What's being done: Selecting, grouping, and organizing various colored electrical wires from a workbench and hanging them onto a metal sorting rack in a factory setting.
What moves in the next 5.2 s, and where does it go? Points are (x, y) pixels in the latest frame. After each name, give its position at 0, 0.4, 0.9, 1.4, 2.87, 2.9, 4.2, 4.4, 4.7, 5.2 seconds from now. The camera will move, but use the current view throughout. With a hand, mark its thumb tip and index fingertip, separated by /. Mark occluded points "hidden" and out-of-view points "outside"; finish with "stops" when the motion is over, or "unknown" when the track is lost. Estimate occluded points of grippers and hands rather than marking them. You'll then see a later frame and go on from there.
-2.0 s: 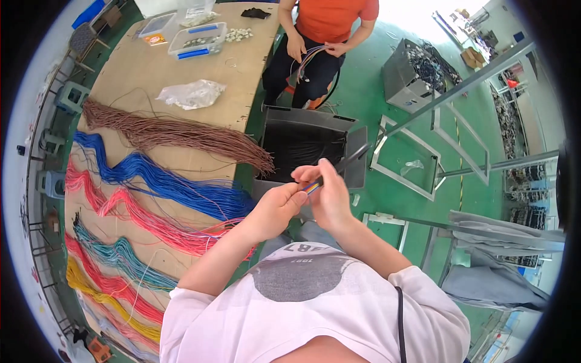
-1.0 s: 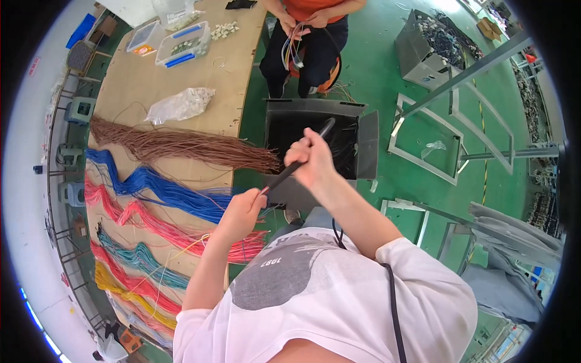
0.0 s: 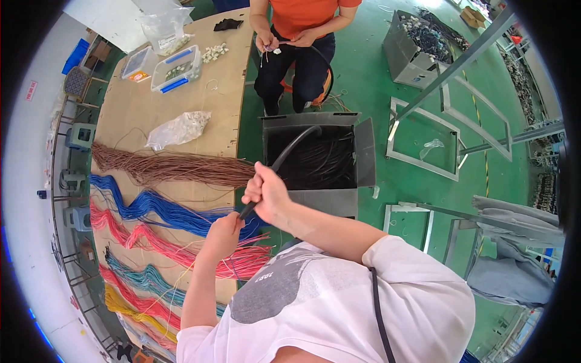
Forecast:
black sleeve tube with threaded wires: (277, 165) (266, 190) (268, 191) (295, 170) (278, 191) (278, 189) (255, 191) (260, 187) stops
left hand: (241, 223)/(240, 224) (240, 229)/(240, 229) (245, 229)/(241, 230) (235, 230)/(232, 232) (254, 218)/(249, 221) (254, 217)/(250, 220) (250, 219)/(245, 212) (255, 212)/(251, 205) (258, 204)/(254, 203) (256, 207)/(249, 202)
right hand: (259, 164)/(263, 184) (257, 180)/(259, 195) (262, 179)/(261, 192) (335, 118)/(334, 126) (278, 184)/(275, 187) (279, 183)/(275, 186) (309, 191)/(306, 194) (348, 195)/(344, 197) (386, 258)/(385, 258) (376, 261)/(375, 263)

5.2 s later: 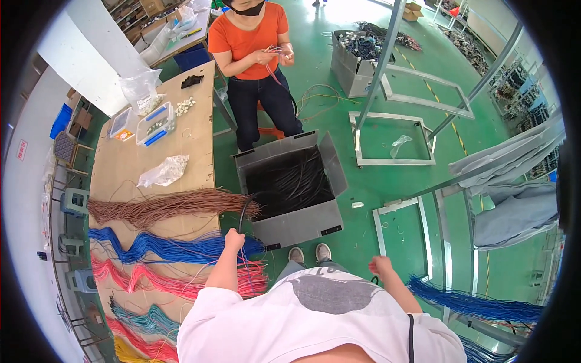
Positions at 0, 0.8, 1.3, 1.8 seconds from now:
left hand: (243, 235)/(237, 233) (247, 225)/(242, 224) (420, 83)/(423, 92) (413, 222)/(418, 218)
right hand: (373, 258)/(372, 261) (371, 258)/(371, 262) (489, 356)/(485, 359) unknown

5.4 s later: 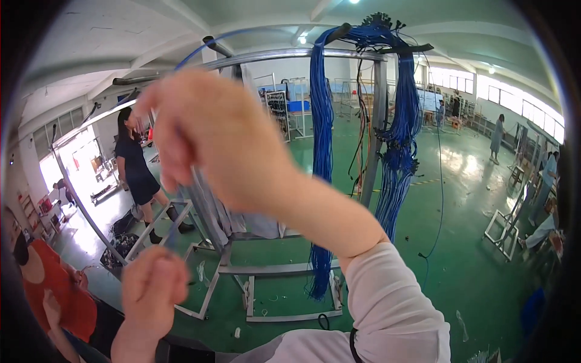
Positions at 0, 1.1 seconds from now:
single blue wire: (189, 57) (151, 21)
right hand: (167, 106)/(155, 128) outside

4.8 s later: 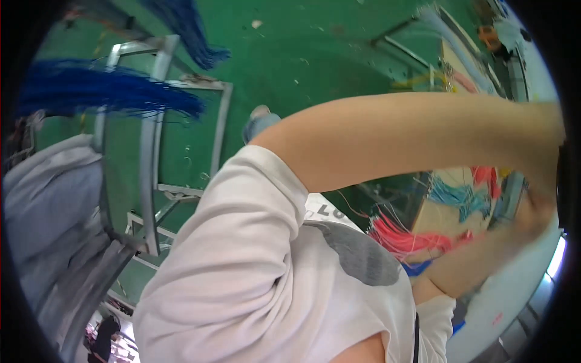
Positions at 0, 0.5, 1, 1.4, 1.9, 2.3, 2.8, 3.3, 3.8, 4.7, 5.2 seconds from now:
brown wire bundle: (420, 295) (420, 295) (420, 295) (420, 295) (420, 295) (420, 295) (420, 295) (420, 295) (420, 295) (453, 279) (451, 284)
left hand: (526, 138)/(527, 119) outside unknown
right hand: (519, 189)/(522, 183) (496, 351)/(496, 342) (450, 138)/(445, 147) (472, 36)/(476, 46) (470, 51)/(473, 58) (492, 70)/(492, 76) (503, 114)/(500, 115) (496, 157)/(495, 155) (488, 204)/(489, 203) (452, 276)/(445, 275) (458, 281)/(449, 279)

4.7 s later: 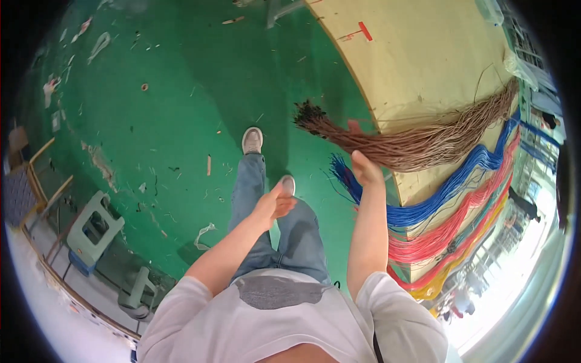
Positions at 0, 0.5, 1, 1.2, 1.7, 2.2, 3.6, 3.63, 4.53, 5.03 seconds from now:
brown wire bundle: (422, 147) (420, 144) (424, 136) (424, 75) (472, 40) stops
left hand: (282, 183)/(294, 196) (275, 117)/(296, 106) unknown
right hand: (357, 154)/(357, 127) (374, 169)/(351, 134) (463, 181)/(426, 108) (432, 167)/(387, 119) (382, 118)/(379, 117) (423, 77)/(412, 70) (377, 28)/(367, 31) (374, 28)/(364, 32) (367, 110)/(384, 109) (297, 281)/(298, 276)

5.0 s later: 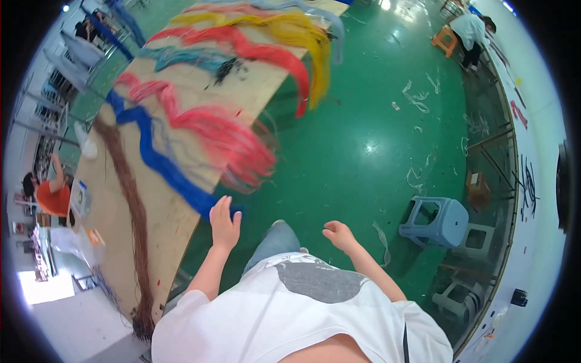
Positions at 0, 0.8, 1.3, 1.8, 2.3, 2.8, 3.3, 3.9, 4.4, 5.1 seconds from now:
left hand: (239, 214)/(229, 199) (392, 68)/(388, 68) (328, 13)/(325, 15) (299, 4)/(294, 6) (290, 4)/(287, 3) outside outside (150, 27)/(150, 29) (111, 80)/(115, 82) (135, 101)/(137, 103)
right hand: (325, 232)/(327, 227) (421, 149)/(424, 153) (410, 37)/(410, 39) (379, 11)/(381, 13) outside outside (189, 4)/(190, 5) (147, 28)/(148, 29) (134, 60)/(134, 64) (125, 66)/(126, 68)

